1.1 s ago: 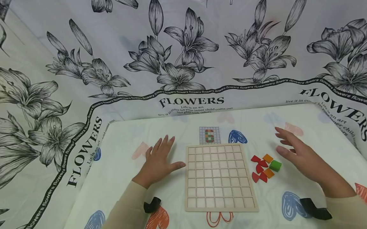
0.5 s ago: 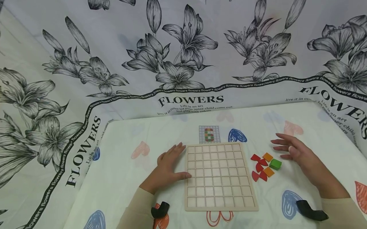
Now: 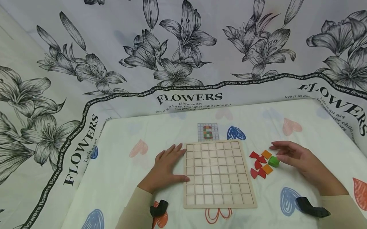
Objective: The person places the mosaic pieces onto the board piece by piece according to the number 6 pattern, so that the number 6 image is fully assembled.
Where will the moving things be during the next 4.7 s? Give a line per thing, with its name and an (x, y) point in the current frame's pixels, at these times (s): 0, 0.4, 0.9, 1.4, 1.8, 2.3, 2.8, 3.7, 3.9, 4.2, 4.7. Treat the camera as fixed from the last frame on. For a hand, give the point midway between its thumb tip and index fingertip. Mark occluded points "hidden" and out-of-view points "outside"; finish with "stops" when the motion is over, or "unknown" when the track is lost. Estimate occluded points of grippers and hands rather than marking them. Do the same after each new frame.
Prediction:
green square tile: (274, 160) (274, 160) (274, 160) (274, 162) (275, 158) (280, 156) (279, 154) stops
right hand: (273, 151) (273, 155) (272, 158) (270, 161) (272, 158) (276, 157) (277, 155) (278, 153) stops

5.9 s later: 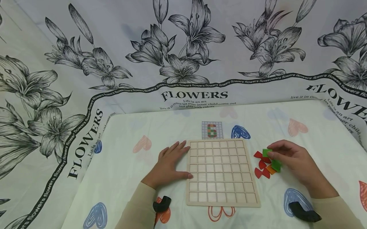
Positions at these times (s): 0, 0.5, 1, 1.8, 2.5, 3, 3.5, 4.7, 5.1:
green square tile: (267, 153) (260, 156) (250, 155) (235, 152) (224, 147) (218, 145) (218, 149) stops
right hand: (266, 151) (258, 154) (247, 154) (232, 151) (222, 147) (216, 144) stops

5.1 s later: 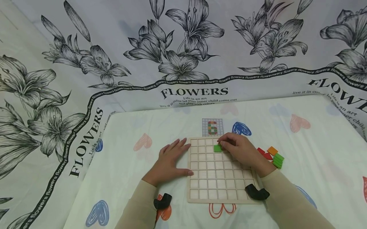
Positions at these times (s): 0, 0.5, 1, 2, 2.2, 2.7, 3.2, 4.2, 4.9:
right hand: (216, 143) (216, 142) (216, 141) (218, 135) (223, 133) (235, 130) (246, 132) (254, 140) (252, 147)

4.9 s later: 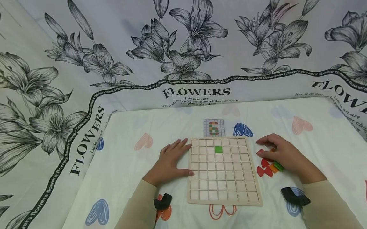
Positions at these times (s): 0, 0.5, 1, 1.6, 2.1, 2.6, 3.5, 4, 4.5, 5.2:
red quarter-circle tile: (260, 153) (260, 152) (262, 148) (262, 146) (263, 143) (263, 143) (261, 143) (259, 142) (255, 141) (246, 145)
right hand: (254, 148) (255, 152) (256, 148) (257, 145) (259, 141) (260, 140) (259, 139) (258, 138) (255, 138) (246, 143)

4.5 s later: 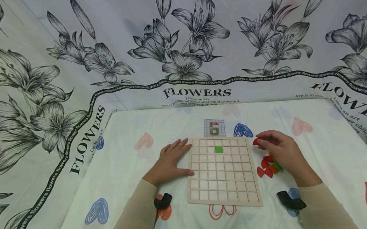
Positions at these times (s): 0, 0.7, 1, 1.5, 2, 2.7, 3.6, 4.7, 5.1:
red quarter-circle tile: (256, 142) (247, 145) (245, 147) (237, 149) (226, 151) (215, 147) (212, 146) (212, 148) (211, 149)
right hand: (255, 139) (246, 144) (243, 146) (235, 147) (224, 150) (213, 145) (210, 144) stops

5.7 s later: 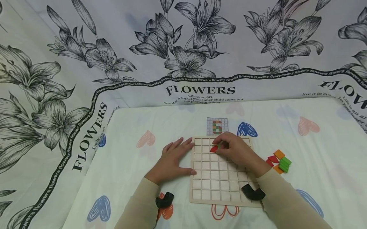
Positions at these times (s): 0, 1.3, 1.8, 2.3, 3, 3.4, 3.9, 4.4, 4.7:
right hand: (212, 149) (216, 132) (220, 127) (223, 124) (236, 122) (246, 123) (265, 123) (276, 129) (280, 134)

